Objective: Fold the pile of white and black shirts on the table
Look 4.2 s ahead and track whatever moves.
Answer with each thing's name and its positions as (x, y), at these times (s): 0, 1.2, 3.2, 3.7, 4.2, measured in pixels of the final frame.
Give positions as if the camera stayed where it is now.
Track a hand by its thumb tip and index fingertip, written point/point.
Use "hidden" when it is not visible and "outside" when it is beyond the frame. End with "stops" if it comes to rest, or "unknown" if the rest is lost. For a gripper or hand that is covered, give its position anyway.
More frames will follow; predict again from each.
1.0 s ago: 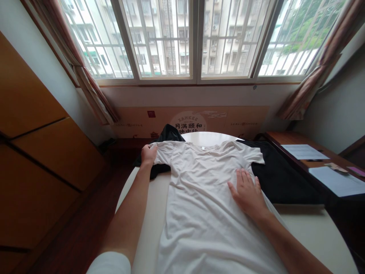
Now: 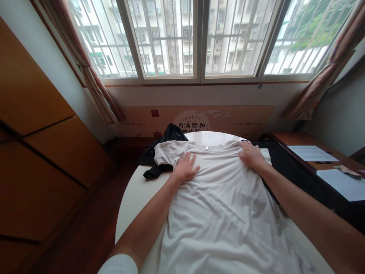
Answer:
left hand: (199, 166)/(195, 155) (199, 167)/(194, 156) (202, 170)/(202, 160) stops
right hand: (240, 151)/(240, 143) (209, 167)/(211, 158) (206, 247)/(196, 223) unknown

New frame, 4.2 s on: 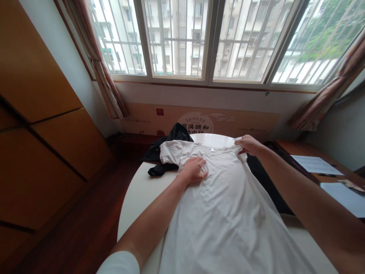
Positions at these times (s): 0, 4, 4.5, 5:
white T-shirt: (220, 205) (215, 207) (210, 205) (214, 204)
left hand: (207, 173)/(206, 163) (208, 144)/(207, 138) (173, 143)/(170, 146) (211, 133)/(209, 138)

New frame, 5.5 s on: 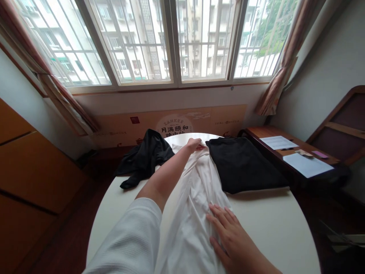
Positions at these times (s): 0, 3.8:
white T-shirt: (197, 198) (209, 204)
left hand: (203, 141)/(203, 142) outside
right hand: (216, 238)/(204, 220) (193, 162)/(196, 151)

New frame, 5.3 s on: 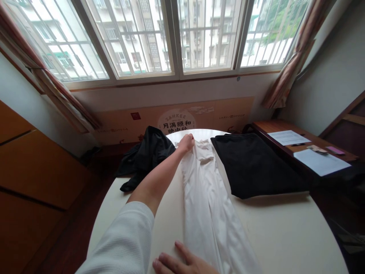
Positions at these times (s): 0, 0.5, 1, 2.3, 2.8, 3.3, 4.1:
white T-shirt: (208, 198) (207, 198) (207, 198) (205, 220) (206, 246) (202, 193) (203, 191)
left hand: (192, 141)/(194, 142) (205, 144)/(205, 145) (207, 143)/(205, 140) outside outside (184, 164)/(181, 165) (181, 161)/(177, 162)

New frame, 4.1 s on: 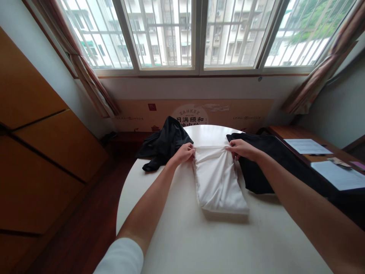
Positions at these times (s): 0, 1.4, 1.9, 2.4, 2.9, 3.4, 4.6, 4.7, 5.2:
white T-shirt: (218, 180) (222, 179) (223, 185) (221, 187) (222, 183) (222, 182) (221, 176) stops
left hand: (198, 149)/(195, 150) (203, 197)/(197, 187) (204, 215)/(200, 189) (206, 181)/(195, 172) (201, 167)/(202, 154) (234, 145)/(234, 145) (203, 155)/(206, 156) (202, 153)/(204, 154) (201, 165)/(198, 171)
right hand: (222, 147)/(229, 150) (252, 199)/(253, 194) (260, 208)/(254, 199) (232, 190)/(232, 187) (239, 185)/(240, 179) (241, 179)/(240, 171) (223, 222)/(222, 231) (218, 215)/(220, 223) (219, 208)/(221, 214)

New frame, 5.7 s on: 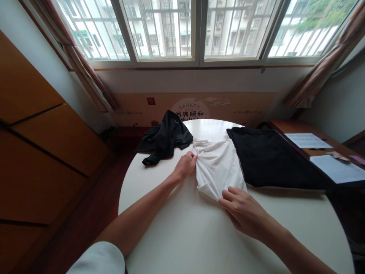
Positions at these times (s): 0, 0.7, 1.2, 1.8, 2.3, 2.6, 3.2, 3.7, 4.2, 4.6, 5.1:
left hand: (197, 155)/(196, 160) (203, 162)/(194, 173) (198, 149)/(197, 143) (197, 136)/(195, 134) (200, 147)/(198, 152) (204, 146)/(204, 140) (212, 147)/(211, 139) (214, 145)/(212, 137) (213, 180)/(205, 161) (217, 197)/(201, 170) (214, 202)/(209, 181)
right hand: (226, 205)/(226, 213) (226, 205)/(226, 212) (231, 150)/(231, 148) (234, 146)/(237, 144) (203, 198)/(204, 205) (214, 173)/(215, 163) (209, 187)/(209, 167) (196, 218)/(186, 194) (221, 175)/(227, 163) (212, 153)/(217, 144) (193, 159)/(189, 152)

